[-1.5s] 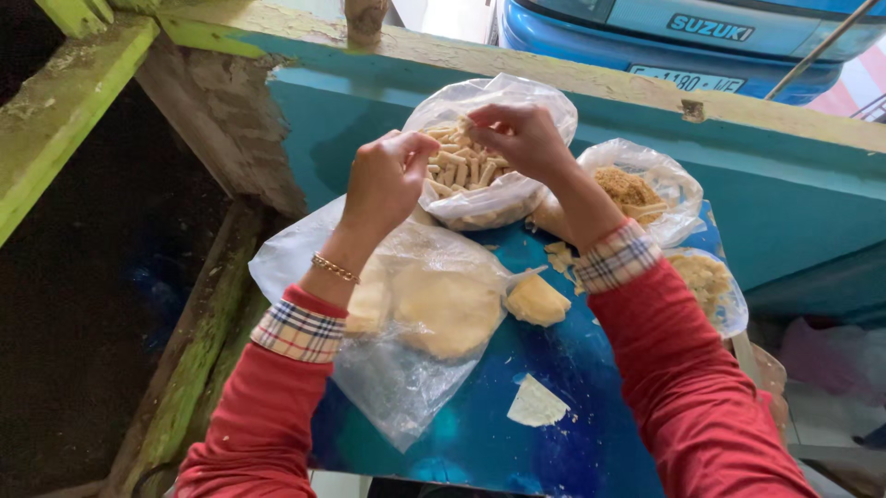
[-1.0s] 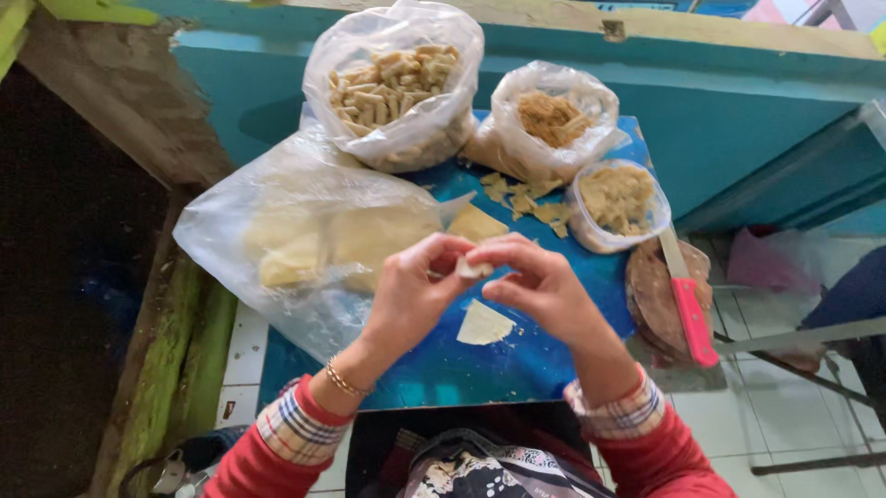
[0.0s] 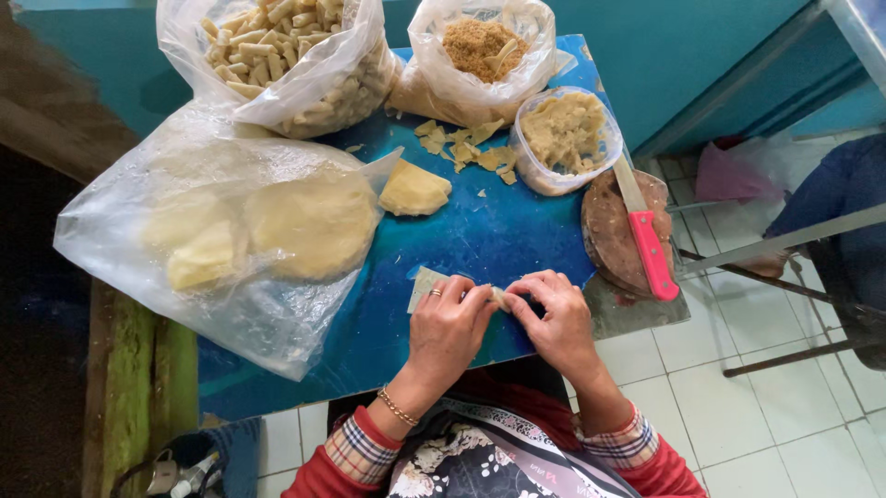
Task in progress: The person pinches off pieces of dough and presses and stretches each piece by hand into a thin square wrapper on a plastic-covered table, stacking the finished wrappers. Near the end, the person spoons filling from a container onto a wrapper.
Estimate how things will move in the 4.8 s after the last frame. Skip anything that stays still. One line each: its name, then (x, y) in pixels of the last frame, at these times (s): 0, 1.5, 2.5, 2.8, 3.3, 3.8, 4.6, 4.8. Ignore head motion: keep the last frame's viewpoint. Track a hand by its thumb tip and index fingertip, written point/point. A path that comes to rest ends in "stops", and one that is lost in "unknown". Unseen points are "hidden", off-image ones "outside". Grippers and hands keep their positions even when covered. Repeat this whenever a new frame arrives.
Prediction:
small rolled pastry: (498, 297) (483, 292) (485, 296) (489, 290) (488, 275) (467, 260) hidden hidden
thin pale dough wrapper: (426, 288) (426, 288) (426, 288) (426, 288) (426, 288) (432, 271) (419, 281) (419, 281)
left hand: (493, 305)/(489, 295) (463, 300)/(473, 287) (478, 306)/(474, 305) (482, 303)/(483, 301) (470, 289)/(478, 274) (423, 280)/(424, 260) (376, 305)/(374, 288) (377, 305)/(376, 282)
right hand: (507, 299)/(512, 292) (516, 289)/(482, 273) (491, 308)/(493, 297) (500, 300)/(503, 288) (498, 279)/(495, 261) (475, 268)/(467, 241) (492, 143)/(501, 117) (516, 179)/(516, 160)

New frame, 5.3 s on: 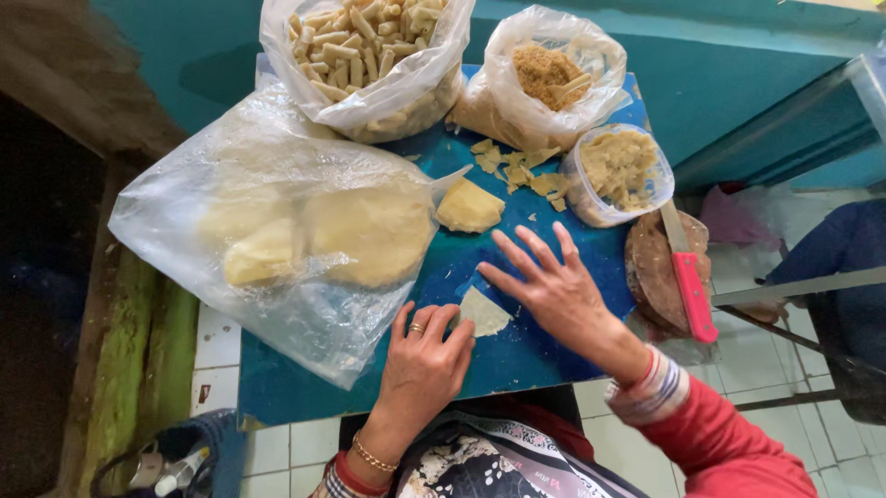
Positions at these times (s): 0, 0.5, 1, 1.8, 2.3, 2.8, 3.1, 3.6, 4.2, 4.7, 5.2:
thin pale dough wrapper: (483, 313) (483, 313) (483, 313) (483, 313) (483, 313) (478, 315) (480, 313) (478, 299) (472, 297) (473, 300) (480, 320)
small plastic spoon: (570, 87) (568, 82) (531, 236) (558, 186) (567, 139) (575, 92) stops
left hand: (469, 342)/(467, 326) (466, 335)/(463, 317) (468, 339)/(470, 313) (485, 353)/(480, 319) (463, 332)/(451, 324) (472, 326)/(465, 325) (477, 328)/(476, 312) (478, 313)/(487, 295) (477, 299)/(476, 297) (476, 311)/(475, 300) (478, 321)/(482, 315)
right hand: (519, 282)/(487, 262) (575, 58)/(569, 58) (574, 236)/(561, 233) (609, 191)/(596, 188) (565, 111)/(574, 88) (513, 327)/(520, 318) (504, 325)/(512, 308) (493, 322)/(496, 298) (489, 299)/(491, 292) (488, 304)/(486, 295) (498, 318)/(500, 309)

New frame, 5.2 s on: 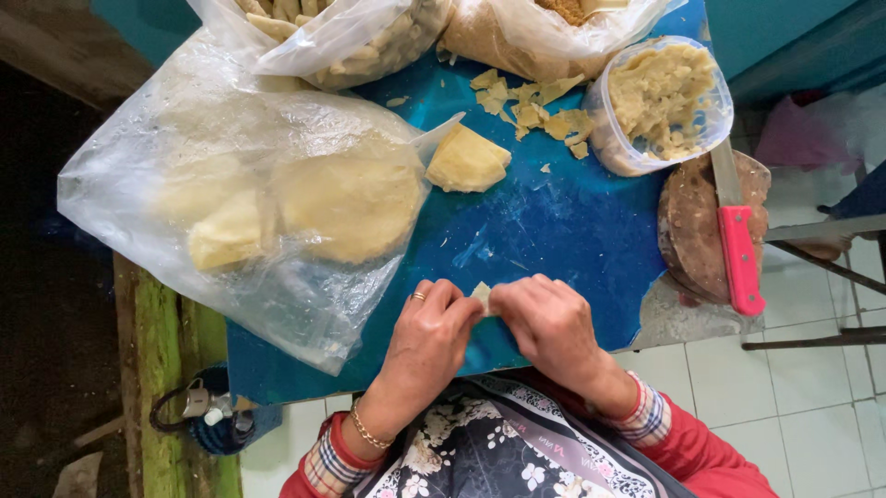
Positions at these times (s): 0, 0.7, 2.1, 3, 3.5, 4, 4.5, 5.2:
pale yellow dough wrapper: hidden hidden (453, 162) (510, 186) (490, 304) (449, 286) (455, 293) (485, 297)
left hand: (472, 317)/(475, 311) (468, 293)/(464, 288) (445, 306)/(444, 300) (472, 244)/(474, 215) (494, 316)/(495, 309) (448, 299)/(446, 285) (455, 302)/(453, 292) (479, 307)/(480, 303)
right hand: (495, 311)/(497, 301) (484, 314)/(481, 280) (470, 164)/(473, 159) (529, 180)/(522, 170) (513, 313)/(514, 299) (529, 265)/(527, 248) (512, 267)/(509, 241) (536, 293)/(522, 287)

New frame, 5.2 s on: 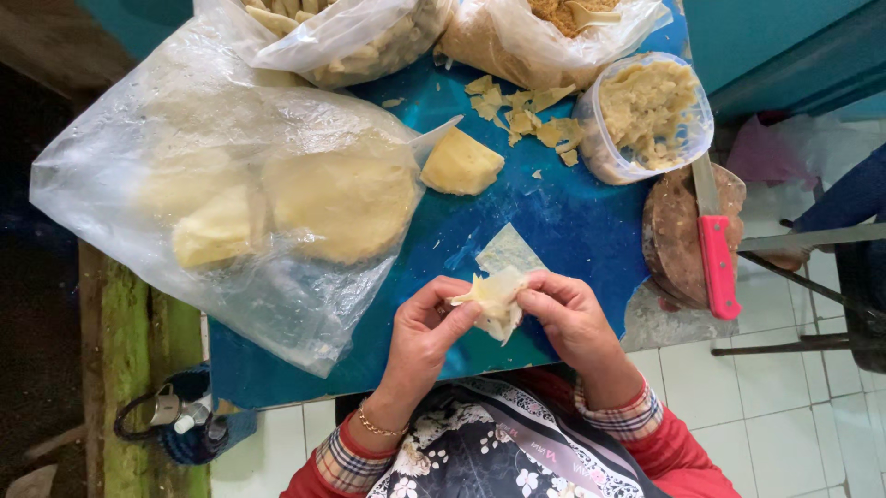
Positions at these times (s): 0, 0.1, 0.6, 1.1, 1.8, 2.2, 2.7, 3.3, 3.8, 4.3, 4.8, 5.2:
thin pale dough wrapper: (504, 293) (519, 293) (500, 275) stops
thin pale dough wrapper: hidden hidden hidden hidden (551, 287) (494, 301) stops
pale yellow dough wrapper: (480, 297) (474, 300) (453, 293) (479, 319) (457, 316) (439, 300) (499, 330) (502, 315) (501, 324) stops
left hand: (474, 307)/(475, 303) (463, 306)/(465, 298) (439, 298)/(442, 290) (490, 325)/(477, 316) (446, 315)/(447, 309) (428, 309)/(429, 301) (484, 342)/(484, 334) (488, 330)/(478, 305) (473, 345)/(483, 324) (469, 347)/(473, 330) (468, 344)/(476, 324) (465, 344)/(476, 321)
right hand: (528, 294)/(514, 289) (543, 289)/(526, 279) (510, 302)/(499, 275) (492, 351)/(501, 314) (573, 285)/(566, 273) (494, 318)/(500, 306) (540, 323)/(517, 310) (506, 328)/(522, 302) (621, 205)/(653, 159) (601, 188)/(617, 173) (540, 292)/(498, 281) (537, 264)/(496, 240)

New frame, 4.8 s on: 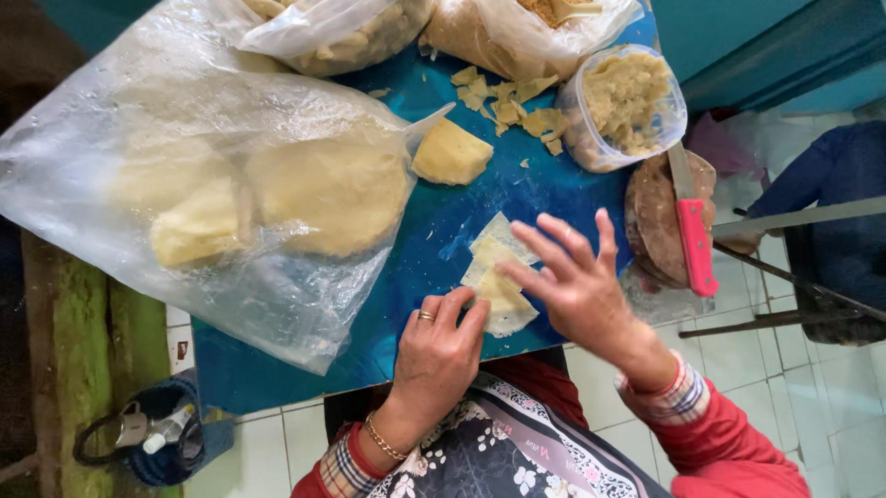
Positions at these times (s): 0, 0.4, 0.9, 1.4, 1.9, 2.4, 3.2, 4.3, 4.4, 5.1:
small plastic spoon: (577, 10) (577, 10) (577, 10) (577, 10) (577, 10) (577, 10) (577, 10) (577, 10) (577, 10) outside
right hand: (544, 269)/(504, 259) (538, 243)/(498, 220) (531, 250)/(490, 224) (536, 292)/(490, 273) (543, 218)/(510, 186) (545, 251)/(555, 220) (625, 193)/(624, 194) (663, 126)/(651, 103) (642, 40)/(635, 16) outside

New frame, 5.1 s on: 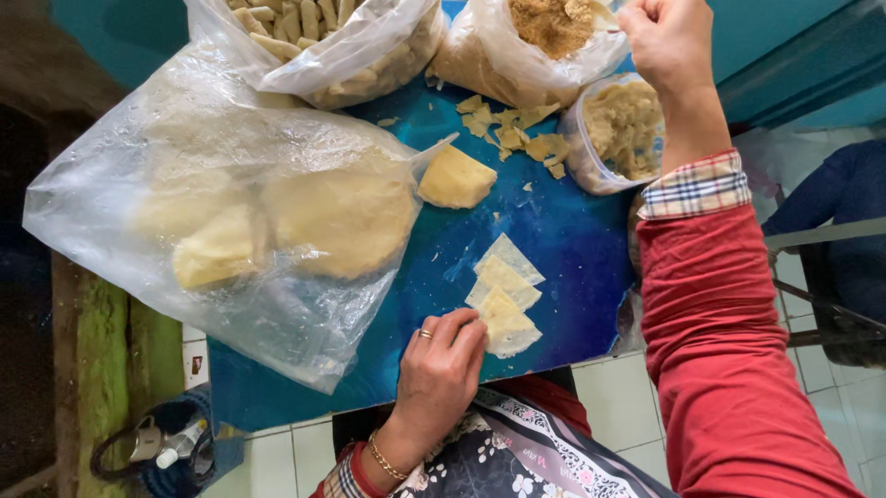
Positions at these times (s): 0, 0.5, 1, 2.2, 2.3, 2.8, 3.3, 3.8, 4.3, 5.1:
small plastic spoon: (595, 14) (545, 291) (528, 335) hidden hidden hidden hidden hidden hidden hidden
left hand: (484, 341)/(482, 329) (491, 359)/(498, 340) (510, 368)/(520, 344) (477, 355)/(467, 343) (479, 353)/(469, 343) (494, 351)/(484, 346) (497, 349)/(483, 344) (506, 339)/(494, 337) (525, 345)/(523, 335) (521, 352)/(519, 339)
right hand: (624, 7)/(627, 25) (581, 283)/(571, 283) (557, 330)/(553, 324) (579, 53)/(581, 62) (564, 203)/(568, 209) (544, 351)/(552, 344) (534, 359)/(542, 336) (542, 351)/(549, 330) (544, 352)/(549, 328) (525, 337)/(528, 330)

